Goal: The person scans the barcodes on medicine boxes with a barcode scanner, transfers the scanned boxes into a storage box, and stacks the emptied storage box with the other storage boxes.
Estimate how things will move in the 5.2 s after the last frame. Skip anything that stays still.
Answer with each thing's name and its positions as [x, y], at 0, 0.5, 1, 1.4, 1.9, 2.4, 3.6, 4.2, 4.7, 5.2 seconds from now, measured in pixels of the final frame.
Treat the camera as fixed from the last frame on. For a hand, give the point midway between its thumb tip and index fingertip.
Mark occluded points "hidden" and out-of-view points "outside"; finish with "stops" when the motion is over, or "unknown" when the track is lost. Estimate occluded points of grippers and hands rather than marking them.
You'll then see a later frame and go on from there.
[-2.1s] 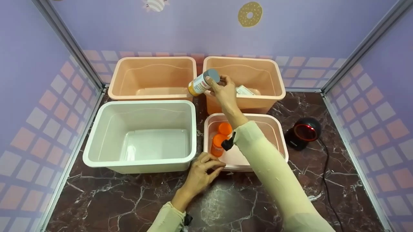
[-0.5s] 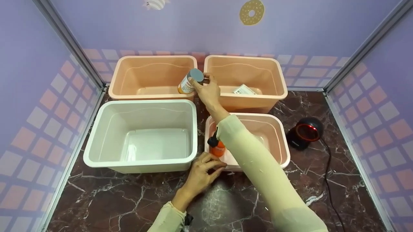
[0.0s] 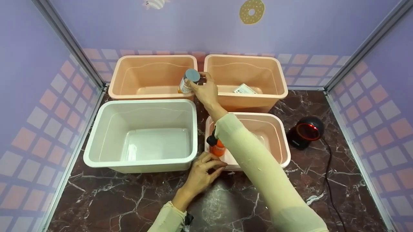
white medicine bottle with gray cap: [189, 81] [181, 88] stops
right hand: [190, 75] [188, 75] [191, 77] [194, 80] [199, 83] [200, 85] [211, 96] [214, 104] [221, 112] [224, 120]

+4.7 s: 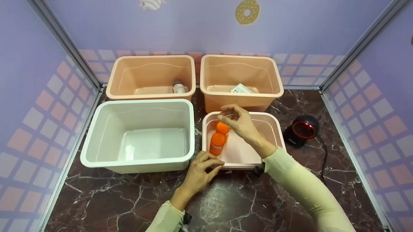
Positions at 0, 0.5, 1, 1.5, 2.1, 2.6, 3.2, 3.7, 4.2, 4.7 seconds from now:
right hand: [218, 111] [221, 120] [221, 129] [219, 134] [219, 140] [218, 145] stops

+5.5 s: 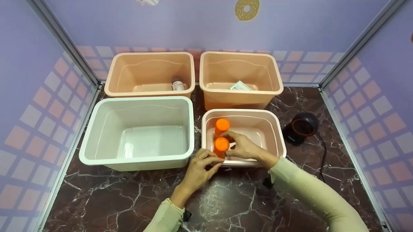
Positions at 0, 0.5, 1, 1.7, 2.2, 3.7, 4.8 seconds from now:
orange bottle with orange cap: [221, 148] [223, 145] [229, 140] [240, 134] [249, 131] [283, 121] [301, 129]
right hand: [220, 143] [222, 139] [229, 134] [241, 128] [250, 124] [287, 114] [307, 123]

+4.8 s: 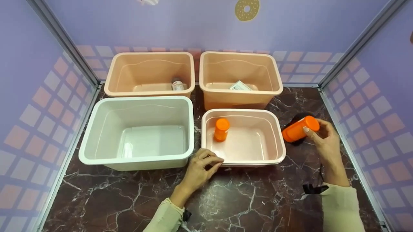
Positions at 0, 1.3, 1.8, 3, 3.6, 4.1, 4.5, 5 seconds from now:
orange bottle with orange cap: [300, 129] [299, 140] [300, 141] [298, 144] [299, 142] [304, 138] [307, 134] [310, 129]
right hand: [306, 123] [304, 134] [305, 136] [303, 139] [304, 136] [311, 132] [316, 129] [318, 123]

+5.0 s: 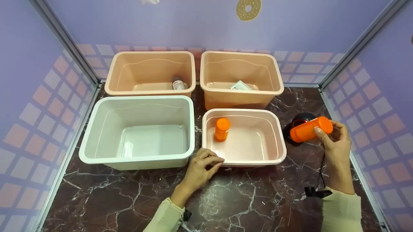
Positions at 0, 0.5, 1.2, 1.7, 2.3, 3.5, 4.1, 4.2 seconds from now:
orange bottle with orange cap: [311, 129] [297, 120] [274, 112] [261, 102] [246, 93] [215, 81] [204, 76] [201, 75]
right hand: [318, 123] [304, 114] [280, 104] [266, 94] [251, 83] [219, 71] [208, 66] [206, 66]

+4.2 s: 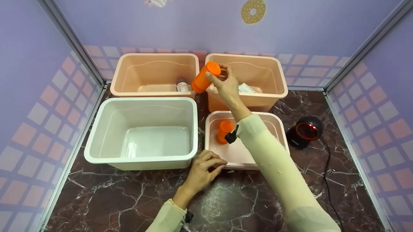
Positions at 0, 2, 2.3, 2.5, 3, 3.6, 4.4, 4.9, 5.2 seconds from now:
orange bottle with orange cap: [205, 77] hidden [183, 90] stops

